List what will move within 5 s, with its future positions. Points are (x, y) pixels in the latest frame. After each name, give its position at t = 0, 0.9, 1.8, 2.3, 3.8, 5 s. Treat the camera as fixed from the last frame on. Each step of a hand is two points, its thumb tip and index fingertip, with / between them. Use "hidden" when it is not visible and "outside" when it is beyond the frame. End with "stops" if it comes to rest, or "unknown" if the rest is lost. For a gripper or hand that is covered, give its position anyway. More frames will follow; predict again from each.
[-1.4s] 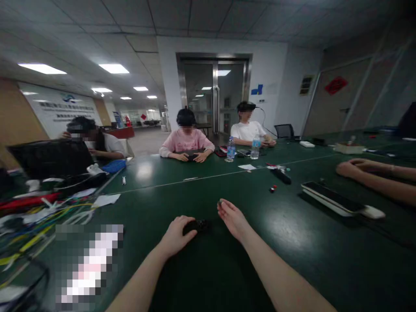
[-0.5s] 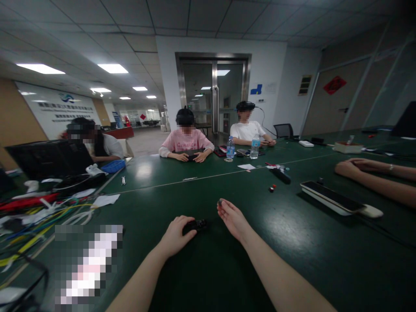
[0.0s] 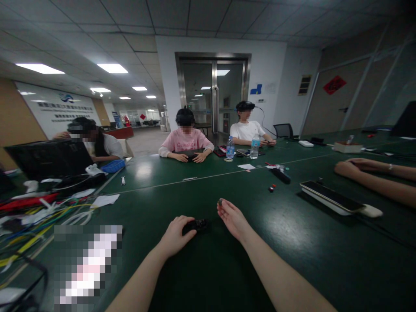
small battery: (220, 202) (220, 201) (220, 202) (219, 202) (206, 213) hidden
right hand: (223, 203)/(222, 200) (223, 203)/(221, 200) (222, 204)/(221, 200) (222, 204)/(221, 200) (209, 215)/(207, 207) (203, 234)/(199, 227)

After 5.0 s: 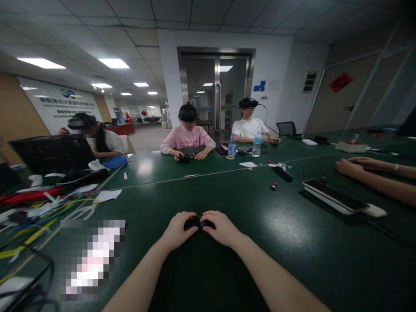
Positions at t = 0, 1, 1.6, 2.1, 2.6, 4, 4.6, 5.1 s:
right hand: (205, 230)/(200, 223) (206, 227)/(200, 222) (209, 228)/(202, 215) (215, 222)/(206, 211) (217, 217)/(209, 208) (220, 212)/(215, 202) stops

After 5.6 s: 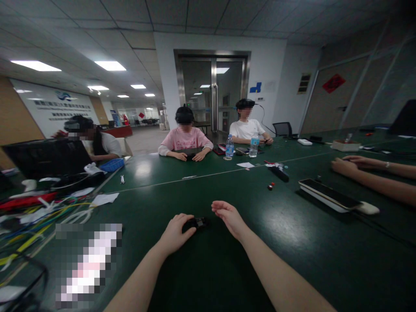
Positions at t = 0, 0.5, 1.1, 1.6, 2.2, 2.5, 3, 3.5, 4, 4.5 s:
small battery: (200, 223) (200, 223) (200, 223) (200, 223) (200, 223) (200, 223) (200, 223) (200, 222) (201, 223) (204, 215)
right hand: (217, 212)/(213, 203) (217, 212)/(213, 203) (217, 212)/(213, 204) (217, 211)/(213, 204) (217, 211)/(213, 204) (217, 211)/(213, 204) (211, 211)/(208, 205) (204, 229)/(200, 223) (204, 231)/(200, 223) (207, 217)/(205, 212)

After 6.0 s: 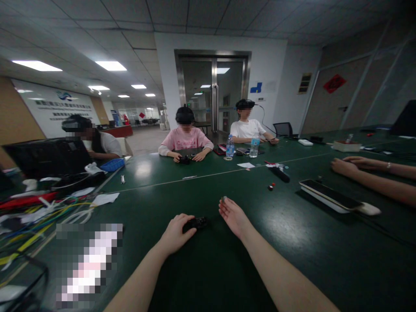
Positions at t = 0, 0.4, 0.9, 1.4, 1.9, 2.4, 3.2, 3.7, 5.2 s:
small battery: (224, 198) (224, 199) (223, 199) (221, 201) (221, 201) (210, 208) hidden hidden (200, 222)
right hand: (226, 200)/(224, 199) (226, 200)/(225, 198) (226, 200)/(224, 199) (224, 201)/(221, 199) (224, 201)/(221, 199) (212, 208)/(210, 203) (202, 228)/(197, 223) (202, 227)/(196, 223) (219, 207)/(215, 201)

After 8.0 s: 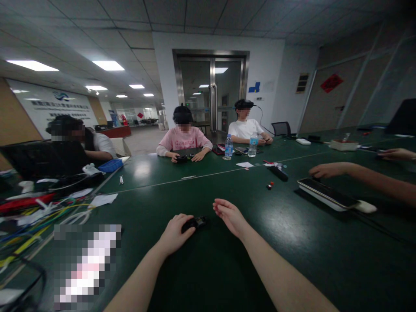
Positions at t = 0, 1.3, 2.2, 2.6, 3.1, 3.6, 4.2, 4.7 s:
right hand: (218, 206)/(216, 200) (218, 206)/(216, 200) (218, 206)/(215, 201) (217, 207)/(214, 201) (203, 229)/(199, 220) stops

